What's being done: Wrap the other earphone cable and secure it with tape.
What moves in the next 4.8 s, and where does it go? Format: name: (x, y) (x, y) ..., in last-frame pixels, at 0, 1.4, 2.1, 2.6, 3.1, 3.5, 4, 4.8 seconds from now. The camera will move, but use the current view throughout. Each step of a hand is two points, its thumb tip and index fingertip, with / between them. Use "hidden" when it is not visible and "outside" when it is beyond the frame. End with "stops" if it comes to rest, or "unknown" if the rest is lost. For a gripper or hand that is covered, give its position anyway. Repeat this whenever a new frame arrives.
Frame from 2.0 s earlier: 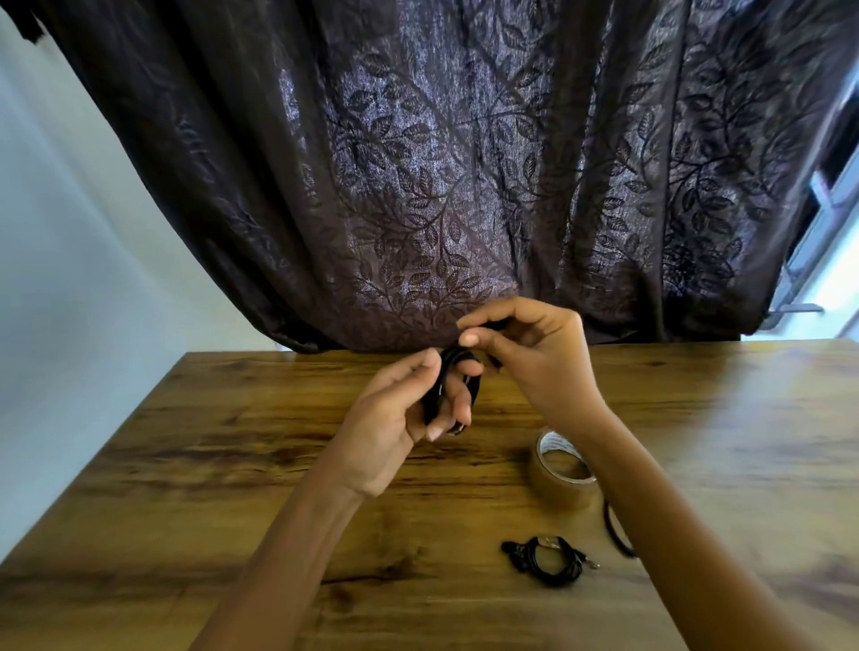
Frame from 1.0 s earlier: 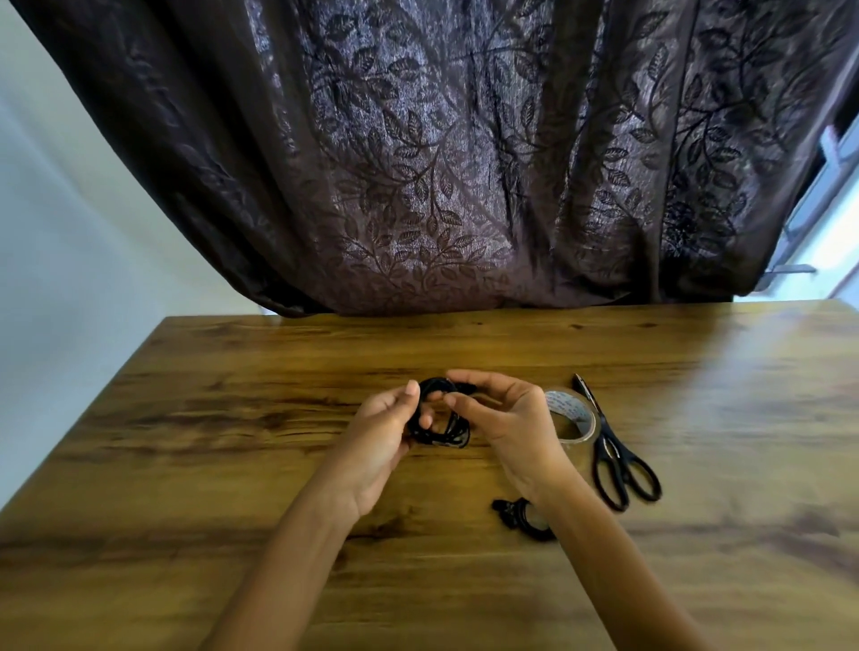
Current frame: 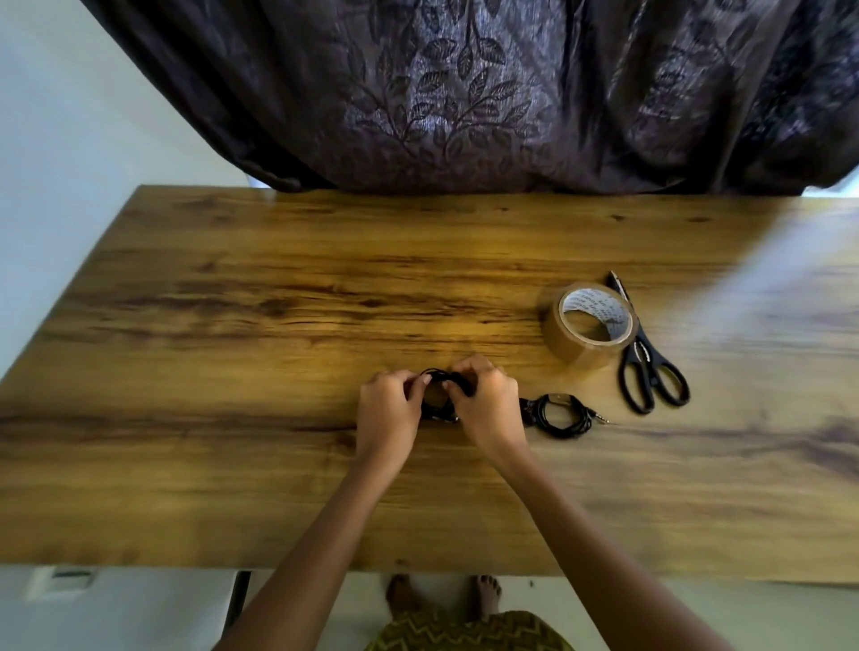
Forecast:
brown packing tape roll: (589, 323) (589, 323) (589, 323) (573, 311) (542, 296) (520, 286) (516, 266) (525, 262)
left hand: (425, 369)/(420, 373) (421, 346)/(424, 341) (517, 307)/(524, 306) (533, 309)/(534, 311) (549, 279)/(557, 268) (505, 246)/(523, 252) (465, 271)/(497, 259) (469, 249)/(506, 233)
right hand: (449, 380)/(454, 364) (464, 350)/(463, 343) (604, 358)/(597, 311) (587, 331)/(588, 303) (559, 317)/(568, 280) (577, 305)/(562, 276) (536, 313)/(582, 254) (544, 337)/(533, 278)

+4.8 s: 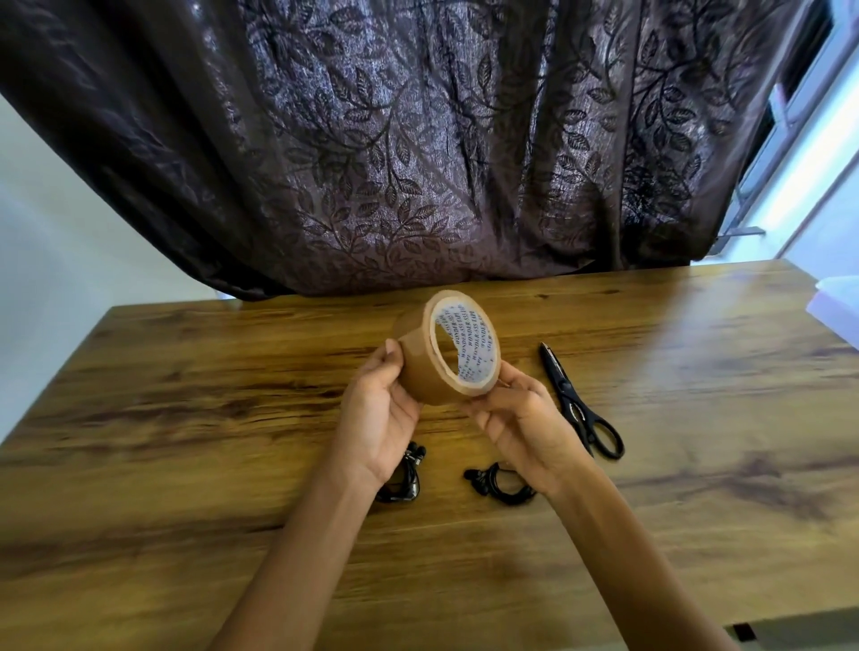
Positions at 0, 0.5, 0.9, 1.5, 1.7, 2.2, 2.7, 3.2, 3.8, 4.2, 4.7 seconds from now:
brown packing tape roll: (447, 346) (474, 367) (479, 358) (464, 363) (464, 363) (464, 372) (468, 376) (459, 378) (454, 366) stops
left hand: (396, 341)/(425, 325) (449, 375)/(472, 351) (465, 402)/(473, 367) (453, 361)/(463, 343) (455, 359)/(467, 341) (469, 376)/(479, 349) (471, 384)/(479, 354) (472, 389)/(479, 358) (481, 390)/(488, 355) (486, 386)/(496, 348) (482, 382)/(493, 346)
right hand: (470, 408)/(456, 359) (501, 371)/(476, 340) (511, 337)/(485, 339) (481, 392)/(470, 361) (477, 386)/(478, 346) (489, 357)/(479, 341) (489, 360)/(477, 349) (481, 365)/(473, 356) (472, 365)/(468, 352) (476, 355)/(472, 348) (478, 358)/(474, 341)

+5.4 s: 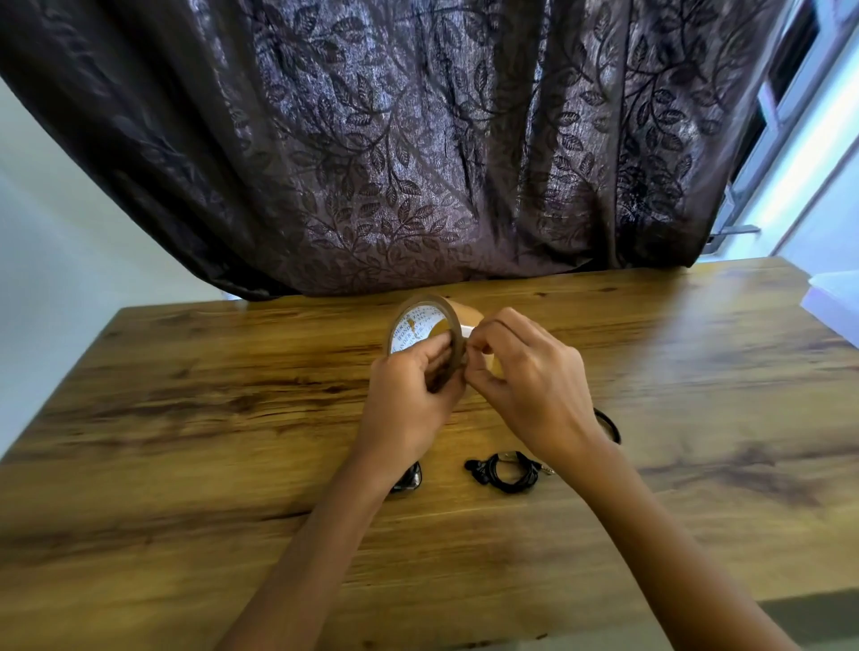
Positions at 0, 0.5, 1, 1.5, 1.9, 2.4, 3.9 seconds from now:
brown packing tape roll: (436, 341) (441, 349) (433, 343) (440, 362) (442, 362) (441, 358) (460, 369)
left hand: (476, 368)/(480, 331) (470, 366)/(473, 323) (473, 365)/(474, 328) (469, 380)/(462, 336) (462, 376)/(458, 341) (465, 372)/(461, 334) (466, 391)/(466, 348)
right hand: (470, 345)/(472, 349) (475, 344)/(471, 329) (469, 343)/(467, 343) (481, 335)/(476, 340) (468, 363)/(468, 336) (476, 348)/(471, 344) (496, 334)/(486, 334)

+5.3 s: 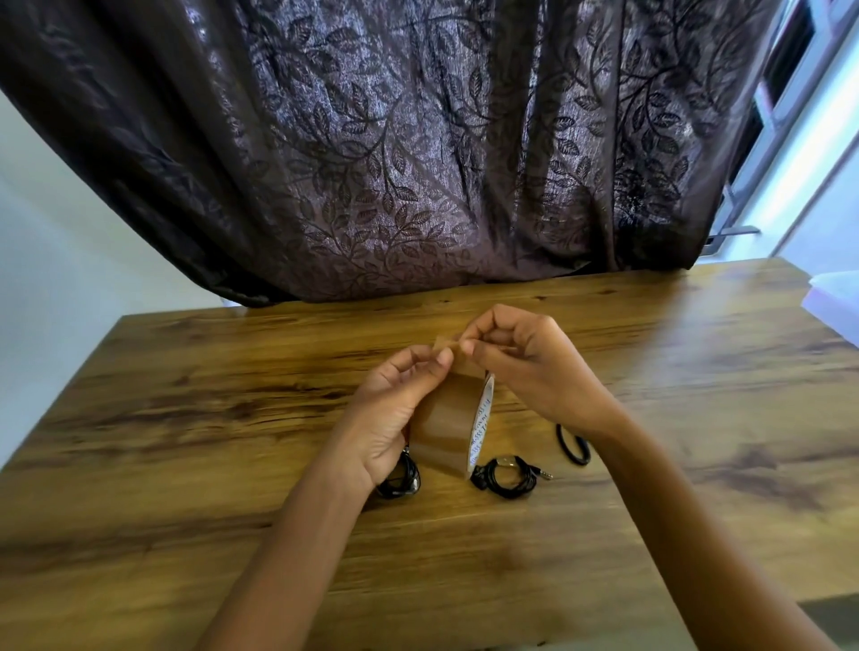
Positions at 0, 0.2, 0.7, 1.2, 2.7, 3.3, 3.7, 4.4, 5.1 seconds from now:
brown packing tape roll: (451, 421) (452, 415) (439, 416) (440, 416) (383, 409) (389, 421) (394, 421) (401, 420) (403, 416)
black scissors: (573, 442) (573, 442) (567, 403) (569, 401) (498, 383) (480, 380) (480, 377) (485, 372) (485, 369)
left hand: (453, 357)/(459, 352) (456, 344)/(462, 340) (425, 335)/(435, 344) (419, 340)/(430, 348) (366, 333)/(377, 332) (375, 340)/(387, 339) (379, 340)/(393, 337) (384, 338)/(399, 337) (388, 337)/(402, 333)
right hand: (460, 347)/(457, 346) (464, 337)/(459, 337) (559, 396)/(568, 397) (575, 422)/(589, 425) (524, 437)/(512, 371) (510, 429)/(488, 354) (505, 424)/(486, 347) (514, 416)/(496, 347) (506, 411)/(492, 345)

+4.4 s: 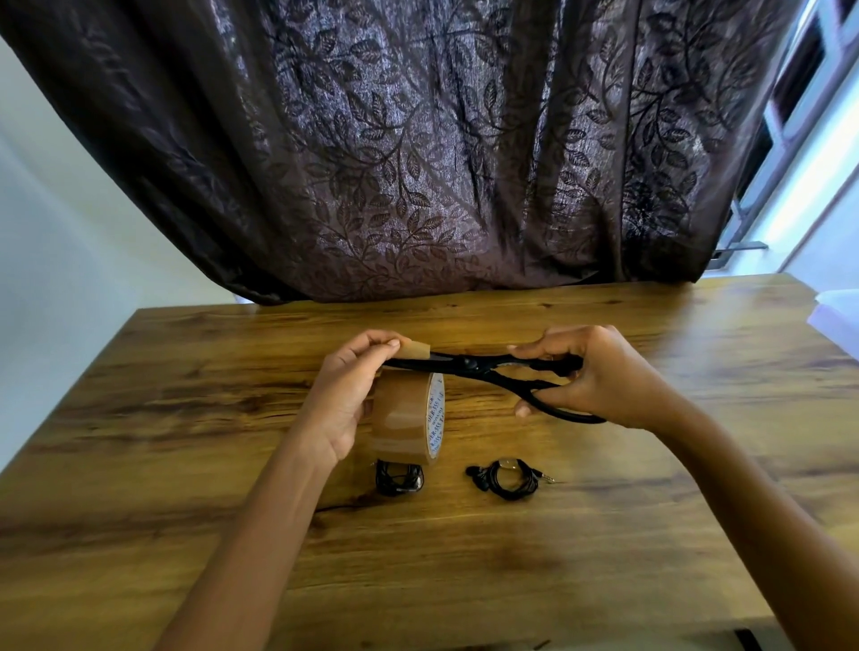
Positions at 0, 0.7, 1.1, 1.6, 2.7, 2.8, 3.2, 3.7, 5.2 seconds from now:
brown packing tape roll: (408, 416) (410, 413) (412, 413) (413, 410) (409, 397) (412, 398) (419, 405) (435, 405) (510, 391)
black scissors: (491, 372) (492, 370) (493, 371) (486, 374) (560, 389) (567, 398) (573, 408) (575, 416) (575, 416)
small strip of brown tape: hidden hidden hidden (403, 335) (392, 336) (397, 338) (407, 343) (429, 349) (414, 393)
left hand: (395, 337)/(409, 336) (399, 336)/(412, 332) (400, 331)/(414, 330) (389, 327)/(402, 324) (374, 329)/(386, 328) (380, 331)/(394, 330) (388, 335)/(405, 333) (412, 340)/(430, 338) (402, 386)/(410, 385)
right hand: (519, 416)/(502, 349) (510, 411)/(499, 347) (509, 414)/(504, 357) (502, 425)/(503, 353) (560, 411)/(577, 402) (572, 418)/(590, 414) (577, 428)/(591, 430) (484, 410)/(489, 409) (425, 388)/(421, 391)

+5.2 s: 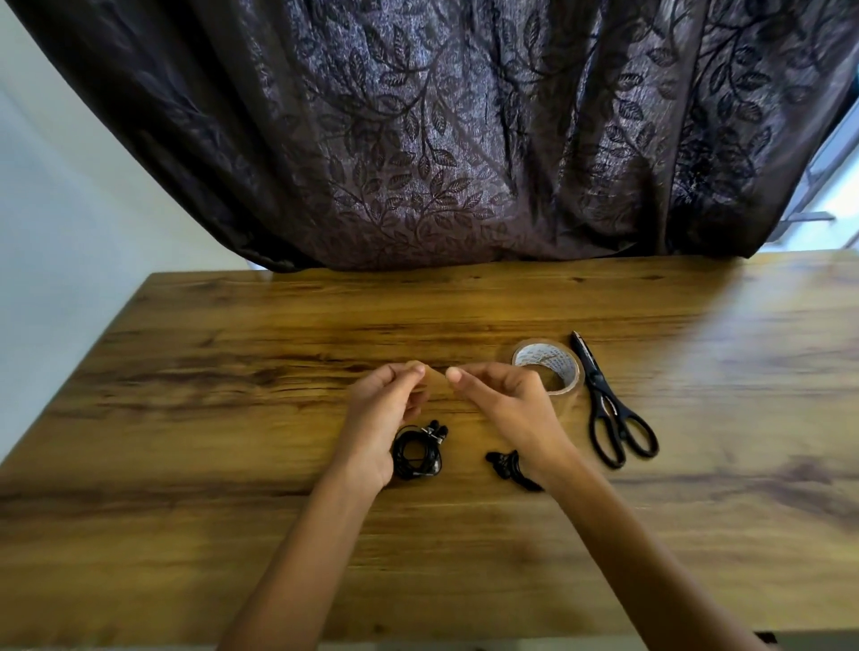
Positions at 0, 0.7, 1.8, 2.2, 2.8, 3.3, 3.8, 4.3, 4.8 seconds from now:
loosely coiled black earphones: (417, 452) (417, 452) (416, 451) (423, 454) (418, 443) (423, 400) (432, 365) (443, 343) (439, 326)
small strip of brown tape: (435, 377) (423, 377) (432, 407) (435, 412) (455, 393) (441, 345) (477, 293) (495, 263) (474, 255)
left hand: (422, 369)/(430, 368) (420, 369)/(428, 369) (409, 426)/(399, 420) (407, 434)/(409, 430) (410, 428)/(408, 424) (416, 377)/(416, 372) (430, 341)/(425, 334) (441, 318)/(434, 309) (442, 295)/(433, 288)
right hand: (448, 374)/(443, 376) (438, 386)/(431, 385) (440, 411)/(427, 424) (443, 415)/(426, 438) (457, 404)/(430, 432) (460, 352)/(437, 375) (484, 308)/(447, 346) (506, 277)/(454, 316) (489, 275)/(492, 274)

